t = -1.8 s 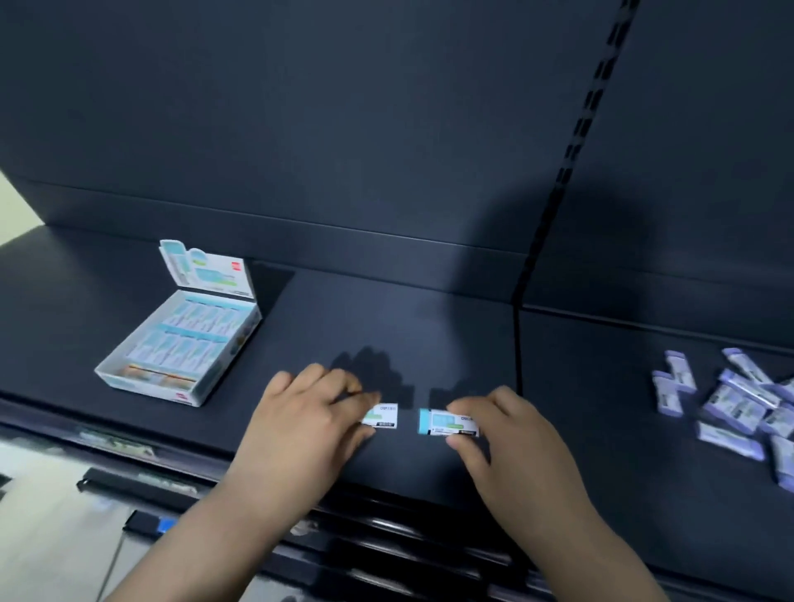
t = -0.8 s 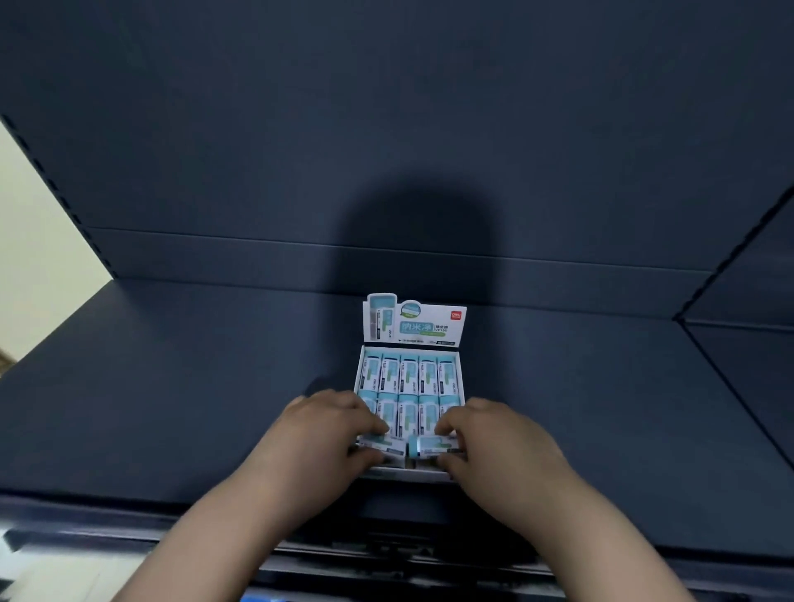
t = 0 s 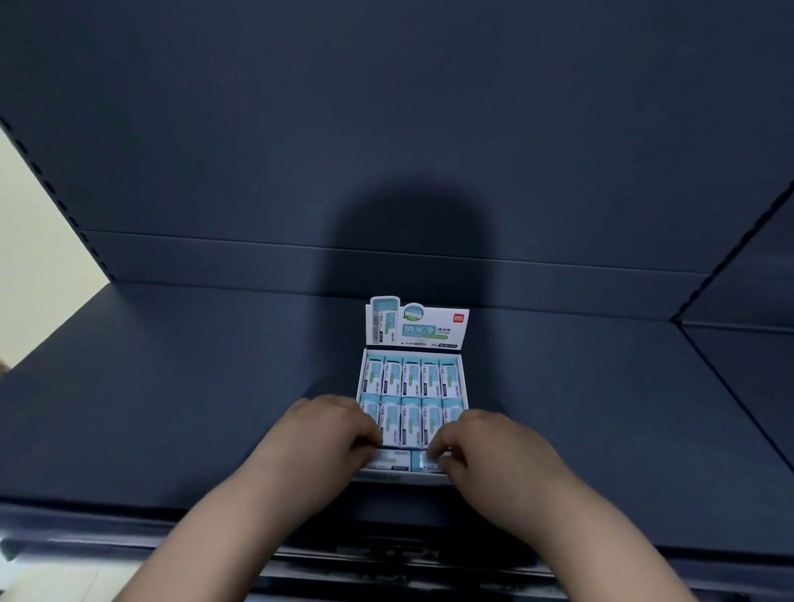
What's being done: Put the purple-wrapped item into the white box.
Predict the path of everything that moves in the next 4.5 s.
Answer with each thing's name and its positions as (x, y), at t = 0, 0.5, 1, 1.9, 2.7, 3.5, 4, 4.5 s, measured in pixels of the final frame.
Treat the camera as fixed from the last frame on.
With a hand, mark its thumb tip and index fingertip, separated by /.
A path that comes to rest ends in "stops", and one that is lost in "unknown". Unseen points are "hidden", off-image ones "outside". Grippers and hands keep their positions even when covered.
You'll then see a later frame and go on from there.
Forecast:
left hand: (388, 434)/(396, 427) (364, 406)/(374, 369) (360, 402)/(370, 375) (713, 460)/(699, 450) outside outside outside outside
right hand: (433, 442)/(414, 436) (460, 415)/(452, 392) (458, 415)/(453, 386) outside/(782, 412) outside outside outside outside

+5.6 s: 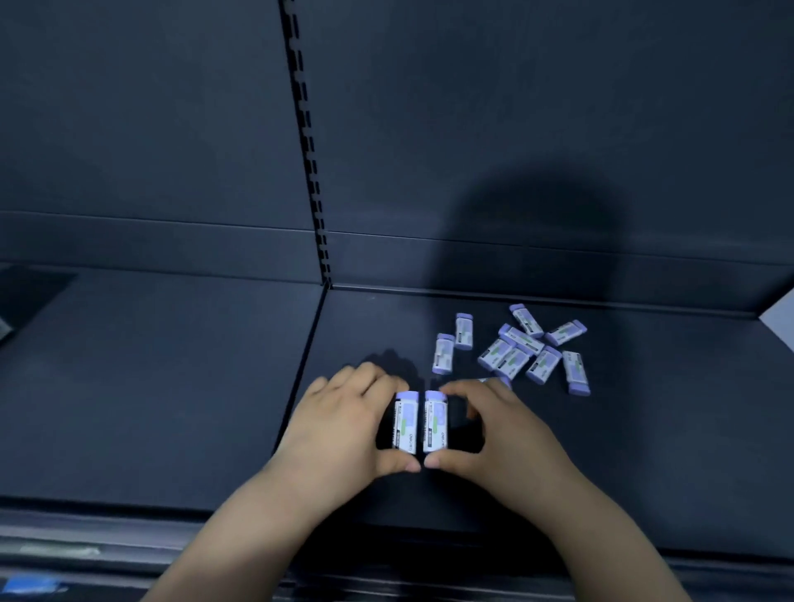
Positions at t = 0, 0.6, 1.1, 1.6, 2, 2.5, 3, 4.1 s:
purple-wrapped eraser: (435, 421) (126, 400) (62, 388) outside outside outside stops
purple-wrapped eraser: (406, 422) (119, 409) (44, 384) outside outside outside stops
left hand: (420, 487)/(405, 400) (96, 469)/(100, 377) (22, 438)/(8, 355) outside outside outside outside (164, 404)/(180, 359)
right hand: (419, 461)/(430, 384) (81, 441)/(122, 360) (13, 431)/(48, 346) outside outside outside outside (187, 411)/(235, 366)

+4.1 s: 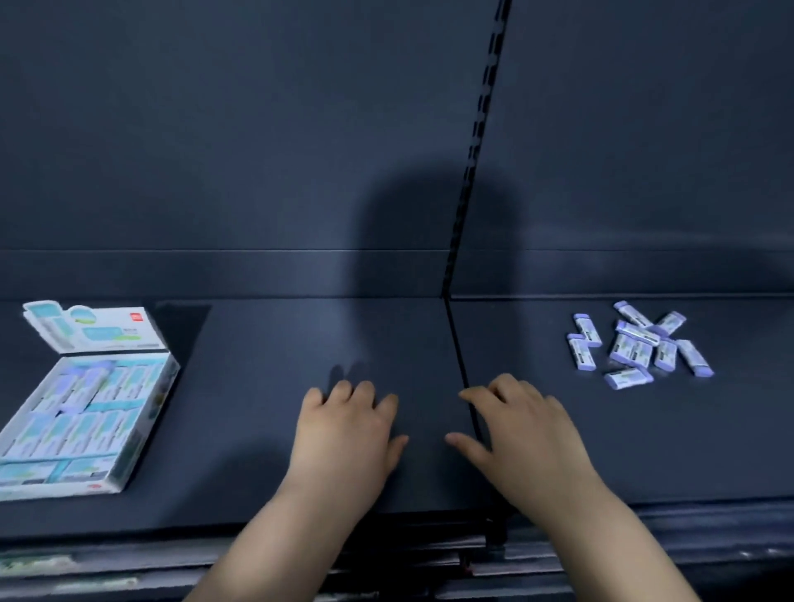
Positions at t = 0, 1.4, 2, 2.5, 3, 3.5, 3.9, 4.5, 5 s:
purple-wrapped eraser: (629, 377) (647, 387) (642, 394) (546, 380) (373, 400) (311, 394) (131, 392) (110, 382) (110, 382)
purple-wrapped eraser: (581, 351) (612, 382) (613, 397) (508, 386) (338, 411) (271, 398) (79, 405) (83, 383) (83, 383)
left hand: (410, 419)/(395, 377) (627, 387)/(616, 344) (642, 421)/(600, 370) (519, 436)/(486, 378) (336, 458)/(310, 397) (276, 442)/(250, 373) (67, 446)/(58, 388) (37, 422)/(70, 350) (139, 411)/(159, 359)
right hand: (440, 423)/(451, 379) (651, 407)/(624, 350) (644, 421)/(616, 362) (541, 411)/(531, 346) (362, 444)/(378, 378) (297, 436)/(311, 372) (93, 427)/(128, 347) (72, 410)/(131, 327) (146, 421)/(198, 337)

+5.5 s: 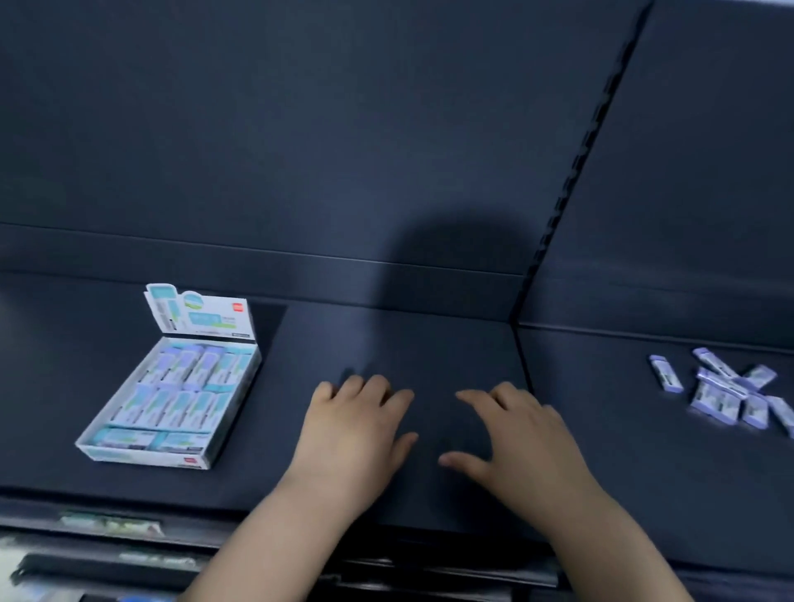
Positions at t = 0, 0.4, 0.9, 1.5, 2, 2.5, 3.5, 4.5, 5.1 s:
purple-wrapped eraser: (783, 415) (783, 415) (783, 415) (785, 417) (787, 418) (785, 433) (793, 447) (481, 474) (410, 431)
purple-wrapped eraser: (756, 411) (756, 411) (756, 411) (756, 411) (756, 411) (774, 437) (774, 453) (451, 472) (360, 440)
left hand: (409, 455)/(404, 404) (479, 426)/(481, 370) (501, 494)/(512, 435) (747, 444)/(732, 387) (763, 423)/(750, 379) outside/(780, 419) outside/(772, 404) (467, 524)/(442, 446) (371, 482)/(352, 414)
right hand: (433, 448)/(450, 375) (509, 452)/(528, 389) (584, 473)/(608, 413) outside outside/(793, 384) outside/(793, 410) outside (470, 519)/(483, 435) (398, 472)/(404, 400)

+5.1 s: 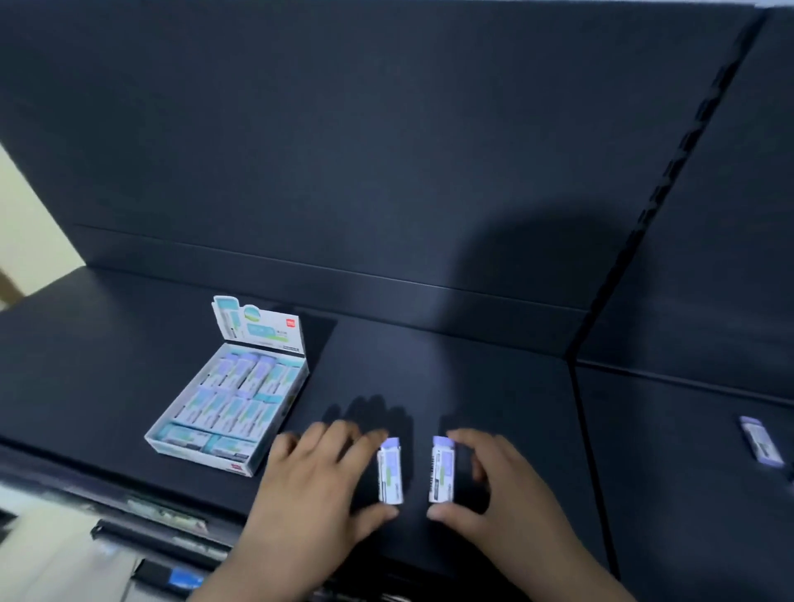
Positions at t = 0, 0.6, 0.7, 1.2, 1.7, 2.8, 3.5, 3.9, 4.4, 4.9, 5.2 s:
purple-wrapped eraser: (442, 469) (272, 387) stops
purple-wrapped eraser: (390, 470) (236, 392) (241, 391) (236, 405) stops
left hand: (396, 519)/(384, 442) (215, 418)/(229, 372) (214, 415)/(235, 369) (217, 423)/(255, 361) (296, 428)/(316, 394) outside/(509, 551) (757, 584)/(741, 509) outside outside outside outside
right hand: (424, 513)/(437, 437) (238, 406)/(270, 351) (237, 401)/(274, 340) (246, 402)/(303, 346) (297, 432)/(341, 367) (563, 586)/(579, 506) outside/(787, 519) outside outside outside outside

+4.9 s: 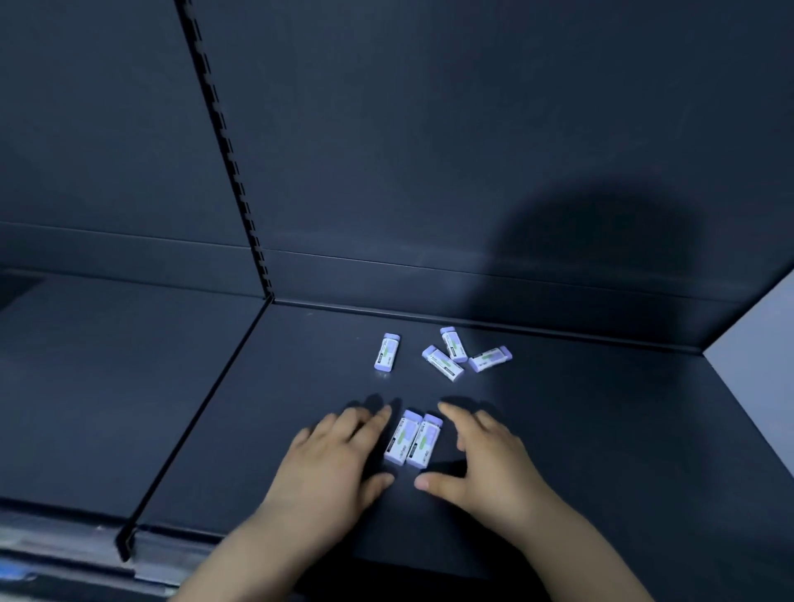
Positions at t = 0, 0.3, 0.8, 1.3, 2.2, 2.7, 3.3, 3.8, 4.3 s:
purple-wrapped eraser: (402, 437) (407, 433) (327, 424) (43, 430) outside outside outside stops
purple-wrapped eraser: (424, 441) (429, 439) (365, 432) (64, 433) outside outside outside hidden hidden
left hand: (393, 474)/(388, 417) (419, 457)/(417, 394) (331, 475)/(332, 388) (14, 477)/(62, 391) outside outside outside outside outside/(18, 383)
right hand: (411, 473)/(434, 392) (411, 462)/(435, 404) (346, 469)/(366, 396) (36, 476)/(65, 401) outside outside outside outside outside/(81, 358)

